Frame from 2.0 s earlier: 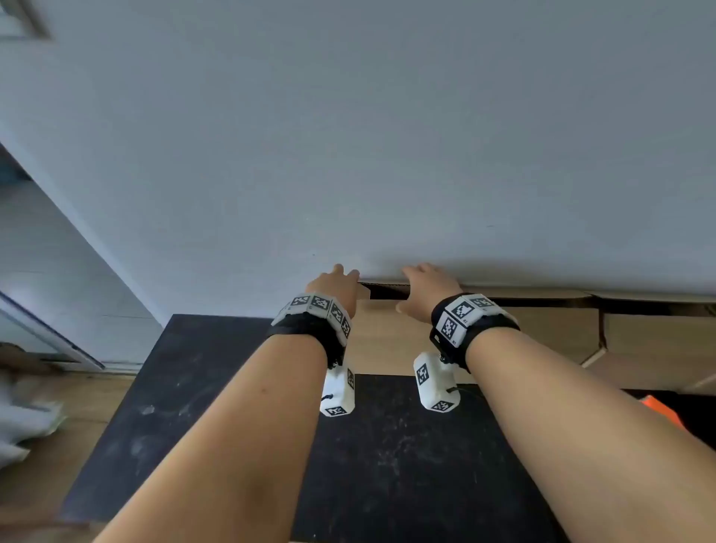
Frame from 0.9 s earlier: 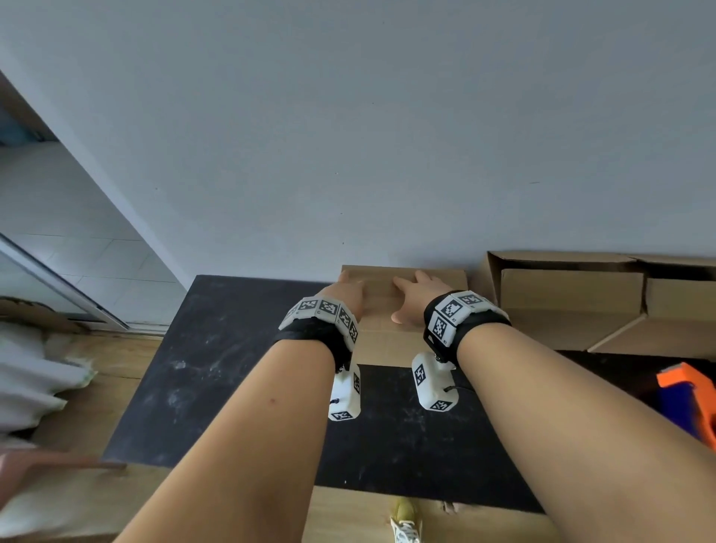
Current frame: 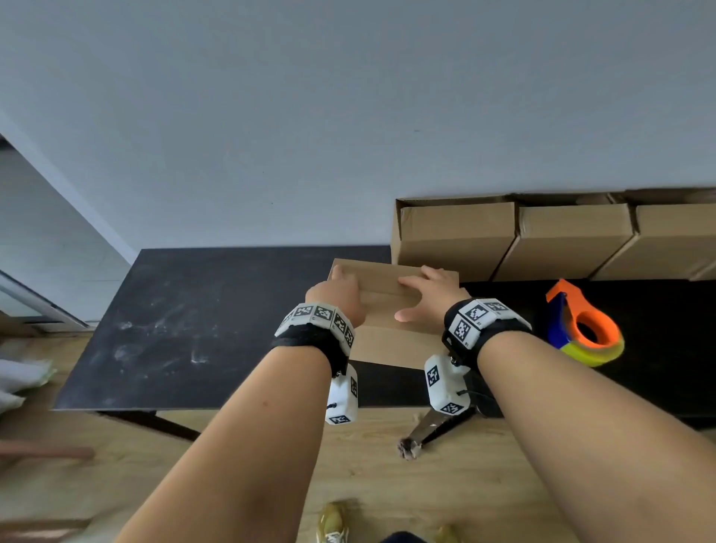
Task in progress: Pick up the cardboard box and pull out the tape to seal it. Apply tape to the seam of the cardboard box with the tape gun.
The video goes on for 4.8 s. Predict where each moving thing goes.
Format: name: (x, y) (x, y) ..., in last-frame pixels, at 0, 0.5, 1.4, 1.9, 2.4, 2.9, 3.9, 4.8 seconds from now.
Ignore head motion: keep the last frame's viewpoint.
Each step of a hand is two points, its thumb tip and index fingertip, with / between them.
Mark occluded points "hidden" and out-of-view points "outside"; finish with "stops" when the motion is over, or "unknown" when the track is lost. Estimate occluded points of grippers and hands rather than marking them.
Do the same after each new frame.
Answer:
small cardboard box: (386, 310) (424, 321) (438, 311) (437, 313) (447, 315) (436, 318) (427, 330) (427, 330)
orange and purple tape gun: (584, 326) (584, 326) (570, 318) (561, 325) (536, 308) (481, 269) (437, 278) (441, 283)
left hand: (343, 305)/(347, 295) (433, 309)/(420, 285) (474, 298)/(447, 285) (475, 299)/(448, 285) (468, 314)/(456, 286) (454, 323)/(426, 289) (379, 257)/(395, 284) (394, 280)/(403, 289)
right hand: (397, 313)/(399, 279) (469, 323)/(460, 297) (552, 327)/(573, 320) (548, 338)/(559, 348) (575, 291)/(578, 309) (518, 245)/(521, 262) (444, 247)/(459, 263) (451, 256)/(463, 279)

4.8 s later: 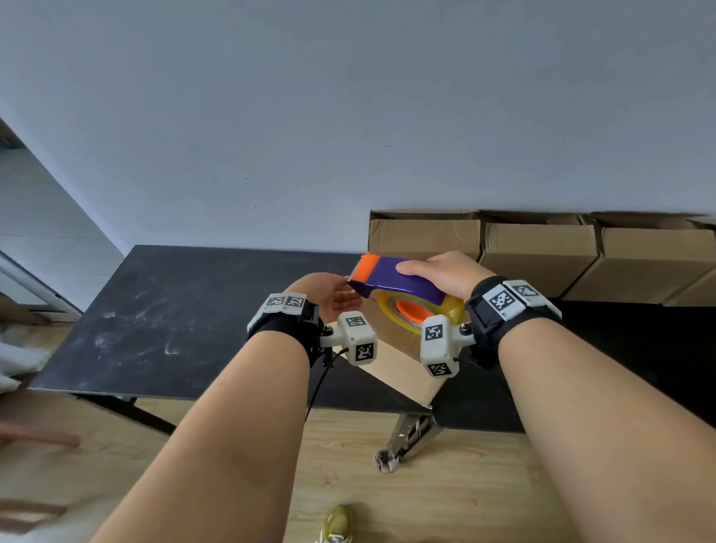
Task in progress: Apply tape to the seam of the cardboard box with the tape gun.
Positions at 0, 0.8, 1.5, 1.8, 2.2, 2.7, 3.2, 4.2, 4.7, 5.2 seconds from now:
orange and purple tape gun: (403, 291) (400, 283) (403, 292) (400, 292) (392, 292) (391, 292) (391, 293) (445, 316) (444, 318) (464, 325)
left hand: (350, 285)/(360, 294) (339, 262)/(344, 263) (331, 264)/(329, 269) (322, 274)/(331, 285) (320, 277)/(325, 287) (330, 282)/(333, 280) (337, 285)/(349, 281) (327, 315)/(352, 276) (383, 308)/(381, 287) (381, 308)/(380, 288)
right hand: (397, 264)/(411, 286) (384, 254)/(409, 265) (386, 270)/(414, 276) (381, 269)/(410, 276) (374, 267)/(401, 273) (371, 267)/(396, 274) (370, 268)/(392, 276) (424, 292)/(443, 304) (423, 293)/(436, 299) (442, 301)/(457, 311)

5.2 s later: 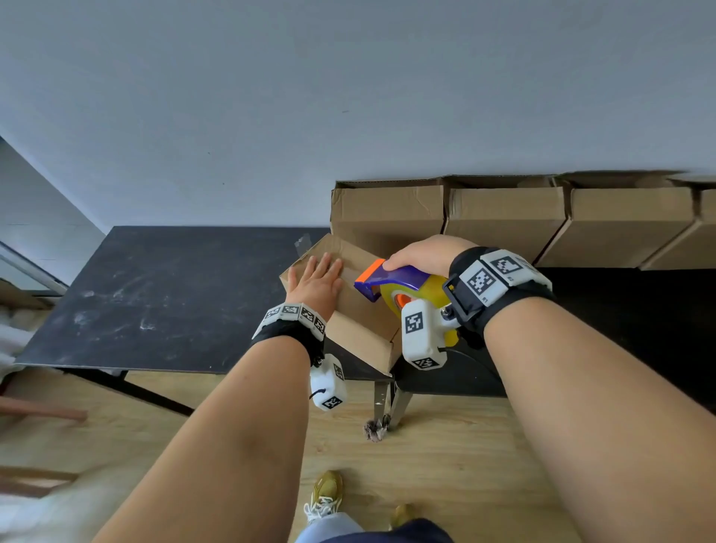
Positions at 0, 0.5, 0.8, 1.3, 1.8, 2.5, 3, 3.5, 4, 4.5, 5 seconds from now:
orange and purple tape gun: (405, 289) (402, 292) (400, 290) (410, 295) (444, 320) (448, 322) (474, 341) (465, 338) (475, 332) (476, 336) (492, 349)
left hand: (337, 277)/(338, 257) (316, 262)/(312, 241) (319, 259)/(307, 244) (337, 260)/(305, 243) (342, 261)/(306, 243) (378, 287)/(359, 263) (378, 289)/(357, 266) (387, 302)/(369, 265) (399, 326)/(393, 279) stops
right hand: (381, 265)/(401, 275) (380, 267)/(401, 273) (376, 267)/(397, 276) (383, 268)/(409, 284) (426, 296)/(449, 308) (433, 299)/(456, 312) (464, 323)/(482, 336) (451, 321)/(475, 331) (465, 311)/(488, 324) (464, 319)/(487, 326) (480, 330)/(502, 340)

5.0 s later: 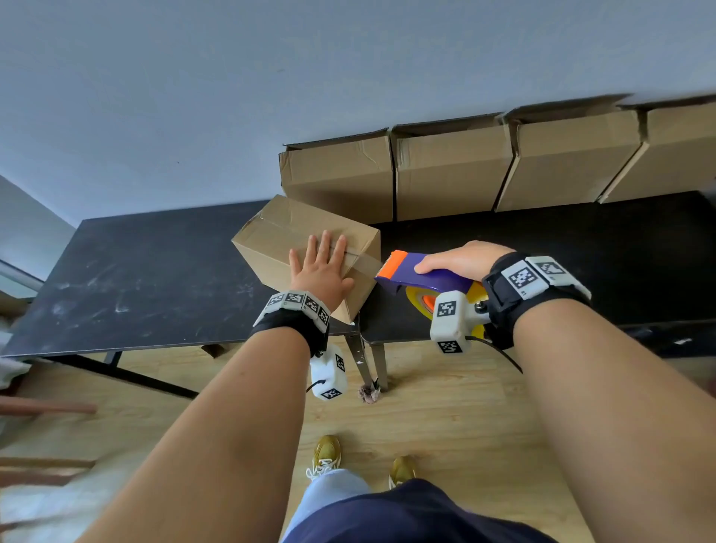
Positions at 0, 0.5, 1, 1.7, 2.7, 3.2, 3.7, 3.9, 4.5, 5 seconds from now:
small cardboard box: (308, 255) (307, 253) (307, 251) (280, 265) (264, 252) (253, 253) (215, 262) stops
orange and purple tape gun: (431, 284) (403, 281) (401, 286) (388, 259) (315, 251) (317, 243) (283, 232) (277, 230) (270, 223) (301, 246)
left hand: (349, 275)/(342, 234) (362, 255)/(343, 241) (359, 254)/(344, 225) (327, 240)/(301, 228) (204, 256)/(197, 249) (268, 248)/(272, 226) (232, 256)/(227, 240) (218, 219)/(229, 225) (236, 204)/(249, 210) (217, 211)/(213, 218)
right hand: (415, 266)/(442, 275) (385, 268)/(408, 272) (385, 259)/(398, 275) (372, 235)/(394, 255) (299, 233)/(316, 251) (303, 230)/(319, 245) (266, 208)/(295, 231) (265, 212)/(285, 232) (259, 200)/(275, 220) (282, 217)/(308, 231)

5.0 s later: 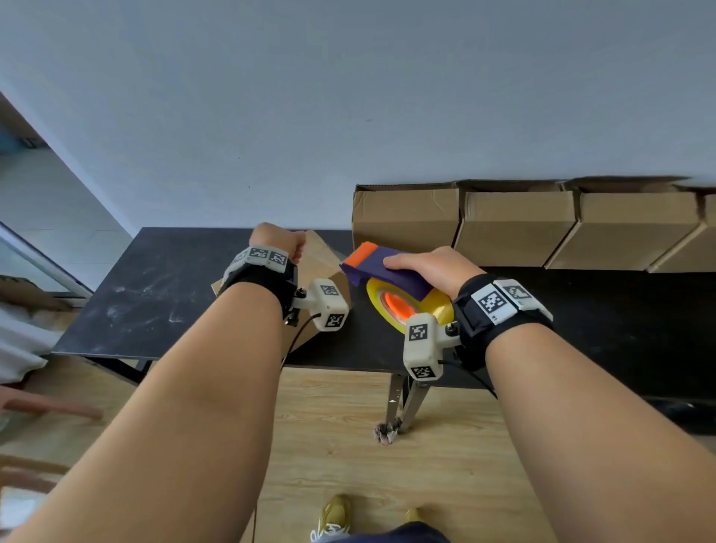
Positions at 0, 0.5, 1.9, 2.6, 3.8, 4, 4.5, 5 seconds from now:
orange and purple tape gun: (395, 287) (381, 272) (322, 245) (336, 257) (361, 296) (361, 295) (362, 296) (370, 310)
left hand: (302, 241)/(301, 247) (304, 222)/(305, 231) (313, 223)/(309, 227) (316, 251)/(322, 241) (331, 258)/(317, 235) stops
right hand: (385, 259)/(400, 272) (371, 245)/(390, 260) (337, 229)/(352, 240) (338, 240)/(363, 255) (359, 278)/(377, 292) (364, 276)/(379, 290) (367, 272)/(366, 288) (370, 293)/(389, 309)

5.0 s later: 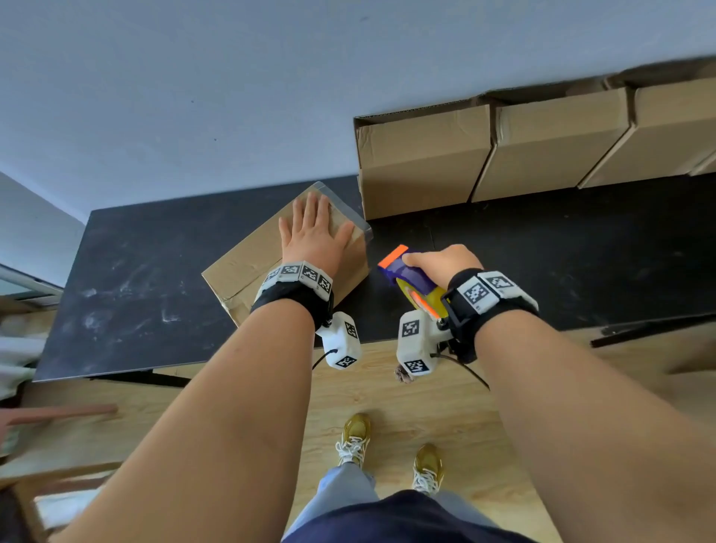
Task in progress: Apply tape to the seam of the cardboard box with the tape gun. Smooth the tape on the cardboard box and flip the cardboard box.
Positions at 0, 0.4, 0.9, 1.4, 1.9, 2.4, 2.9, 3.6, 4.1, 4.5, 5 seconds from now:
small cardboard box: (288, 257) (287, 257) (285, 256) (275, 260) (297, 234) (299, 232) stops
orange and purple tape gun: (414, 281) (417, 256) (422, 265) (411, 270) (387, 298) stops
left hand: (346, 221)/(321, 195) (364, 228)/(322, 194) (362, 238)/(319, 191) (351, 253)/(323, 215) (300, 280)/(335, 236) (262, 283)/(275, 250) (264, 276)/(274, 246) (261, 273)/(273, 245) (281, 263)/(268, 243) (282, 268)/(266, 250) (273, 282)/(262, 252)
right hand: (404, 258)/(428, 271) (408, 250)/(421, 257) (389, 290)/(413, 258) (416, 249)/(419, 256) (375, 225)/(365, 203) (370, 239)/(352, 221) (371, 243)/(343, 231) (362, 246)/(343, 234) (350, 243)/(346, 230) (334, 255)/(345, 242) (316, 262)/(343, 237)

